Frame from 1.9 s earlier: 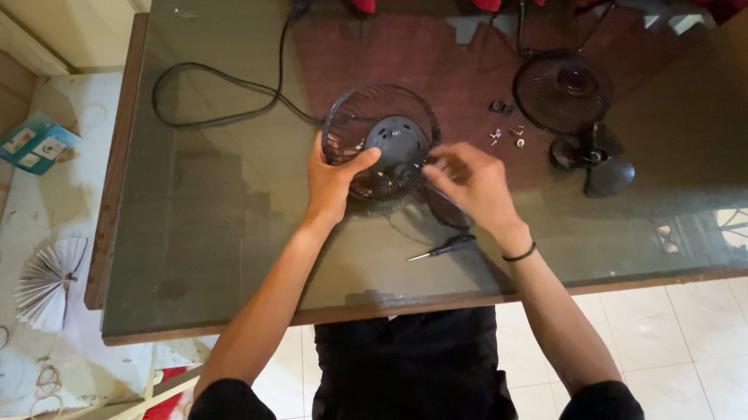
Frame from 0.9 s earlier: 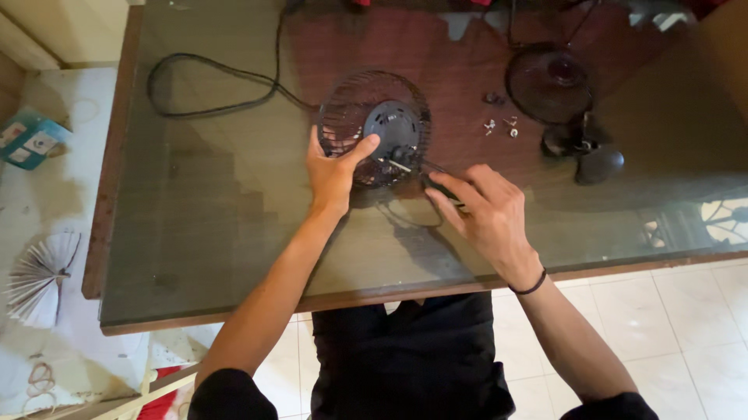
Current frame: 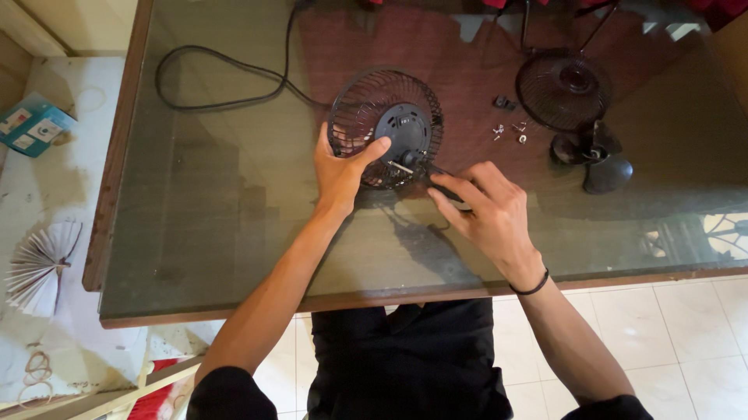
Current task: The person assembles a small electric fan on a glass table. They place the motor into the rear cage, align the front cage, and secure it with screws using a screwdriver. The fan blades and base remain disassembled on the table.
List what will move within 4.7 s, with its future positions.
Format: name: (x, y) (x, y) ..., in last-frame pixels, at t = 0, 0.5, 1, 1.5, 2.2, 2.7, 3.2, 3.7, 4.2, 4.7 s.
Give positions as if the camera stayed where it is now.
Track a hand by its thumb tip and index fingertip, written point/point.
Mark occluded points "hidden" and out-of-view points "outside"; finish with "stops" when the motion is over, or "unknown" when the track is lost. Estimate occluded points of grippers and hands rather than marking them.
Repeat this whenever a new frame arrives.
black fan rear cage with motor and cord: (386, 128) (381, 125) (381, 124) (379, 126) (383, 123) (380, 124) (370, 114) stops
black-handled screwdriver: (435, 183) (432, 175) (430, 172) (430, 176) (433, 177) (428, 169) (421, 162) (418, 157) (421, 167) (420, 160)
left hand: (386, 141)/(360, 116) (387, 139)/(357, 115) (389, 137)/(358, 117) (387, 136)/(356, 116) (390, 138)/(359, 116) (386, 137)/(355, 117) (377, 131)/(345, 110) (371, 125)/(335, 106) (377, 130)/(344, 108) (377, 130)/(343, 110)
right hand: (434, 192)/(438, 177) (432, 189)/(432, 166) (430, 183)/(442, 168) (426, 184)/(439, 169) (428, 181)/(443, 177) (431, 185)/(431, 167) (414, 170)/(425, 171) (416, 168)/(422, 151) (431, 161)/(414, 162) (431, 178)/(419, 149)

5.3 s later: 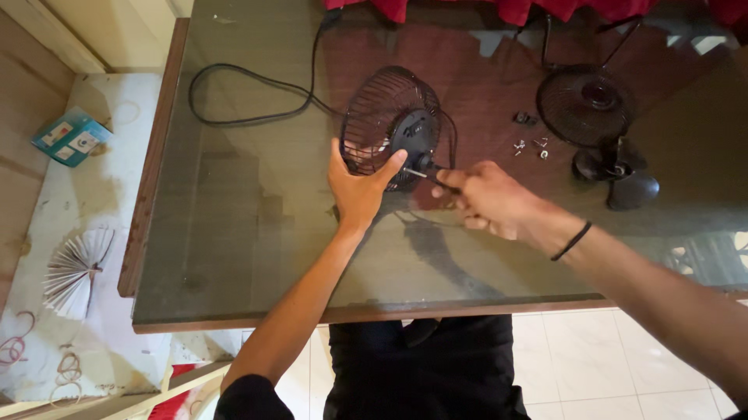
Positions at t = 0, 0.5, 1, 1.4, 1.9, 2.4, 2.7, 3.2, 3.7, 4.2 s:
left hand: (402, 151)/(370, 135) (393, 145)/(363, 130) (395, 148)/(355, 128) (398, 150)/(368, 132) (393, 147)/(362, 130) (396, 149)/(365, 133) (398, 148)/(365, 132) (400, 150)/(372, 137) stops
right hand: (446, 177)/(442, 199) (435, 198)/(445, 187) (436, 188)/(449, 184) (448, 176)/(432, 199) (429, 202)/(440, 192) (433, 191)/(445, 183) (439, 175)/(430, 200) (436, 213)/(437, 202) (447, 206)/(434, 182) (442, 201)/(448, 182)

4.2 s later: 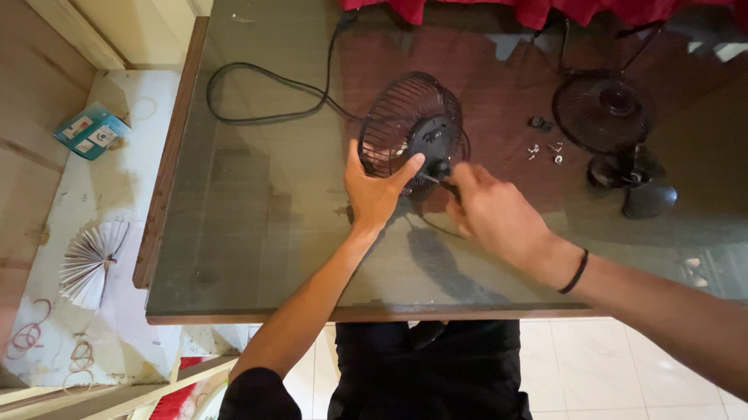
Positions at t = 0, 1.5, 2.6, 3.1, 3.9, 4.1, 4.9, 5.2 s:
black-handled screwdriver: (452, 189) (449, 186) (456, 180) (461, 178) (456, 186) (446, 181) (478, 187) (476, 190)
left hand: (419, 155)/(388, 139) (411, 152)/(381, 133) (418, 156)/(385, 136) (420, 157)/(389, 136) (418, 158)/(387, 137) (407, 152)/(379, 136) (405, 155)/(386, 118) (405, 155)/(386, 122)
right hand: (454, 202)/(460, 183) (445, 189)/(446, 190) (453, 197)/(450, 165) (453, 177)/(450, 185) (445, 187)/(446, 191) (433, 182)/(435, 185) (474, 191)/(491, 185) (471, 193)/(486, 188)

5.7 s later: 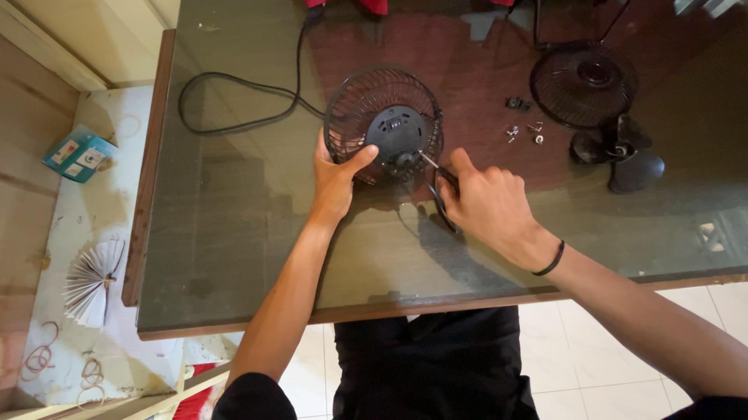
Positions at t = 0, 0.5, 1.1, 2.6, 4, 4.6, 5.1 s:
black-handled screwdriver: (446, 175) (450, 171) (457, 168) (466, 172) (461, 171) (456, 180) (462, 176)
left hand: (374, 150)/(352, 117) (377, 154)/(354, 119) (374, 171)/(371, 130) (375, 180)/(376, 137) (372, 176)/(374, 133) (373, 179)/(377, 137) (376, 183)/(377, 137)
right hand: (443, 179)/(460, 172) (450, 181)/(458, 176) (467, 187)/(451, 160) (461, 166)/(457, 182) (460, 172)/(457, 183) (470, 194)/(458, 171) (466, 168)/(453, 187)

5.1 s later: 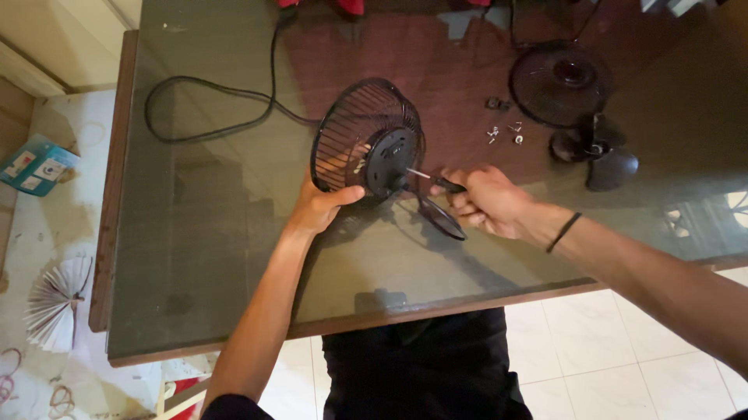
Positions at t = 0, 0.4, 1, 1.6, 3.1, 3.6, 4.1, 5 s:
right hand: (449, 175)/(437, 194) (443, 200)/(445, 185) (434, 186)/(446, 190) (452, 198)/(448, 177) (443, 168)/(432, 195) (453, 192)/(452, 177) (432, 173)/(426, 199) (434, 175)/(426, 186)

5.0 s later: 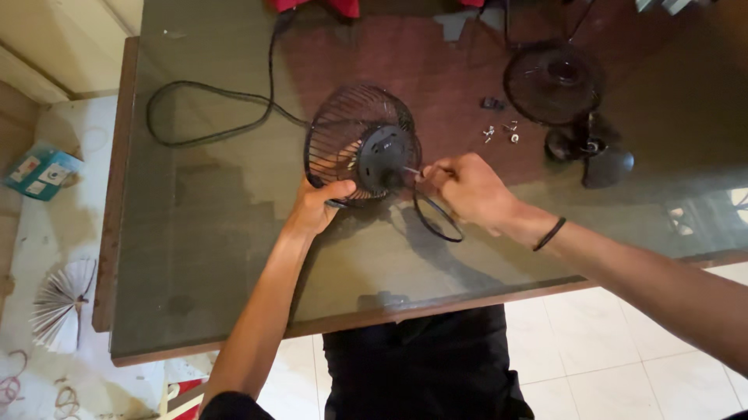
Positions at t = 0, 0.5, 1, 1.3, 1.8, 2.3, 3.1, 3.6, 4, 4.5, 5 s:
left hand: (350, 186)/(356, 147) (346, 185)/(355, 145) (348, 185)/(354, 148) (347, 182)/(352, 144) (353, 191)/(359, 153) (351, 186)/(358, 149) (352, 191)/(352, 149) (357, 197)/(358, 155) (354, 192)/(360, 155) (347, 178)/(345, 149) (327, 163)/(345, 155)
right hand: (430, 175)/(422, 186) (442, 191)/(438, 177) (426, 172)/(419, 176) (434, 190)/(415, 156) (429, 175)/(431, 183) (430, 180)/(424, 171) (425, 182)/(427, 183) (430, 185)/(425, 183) (425, 181)/(432, 182) (430, 171)/(430, 176) (435, 175)/(442, 169)

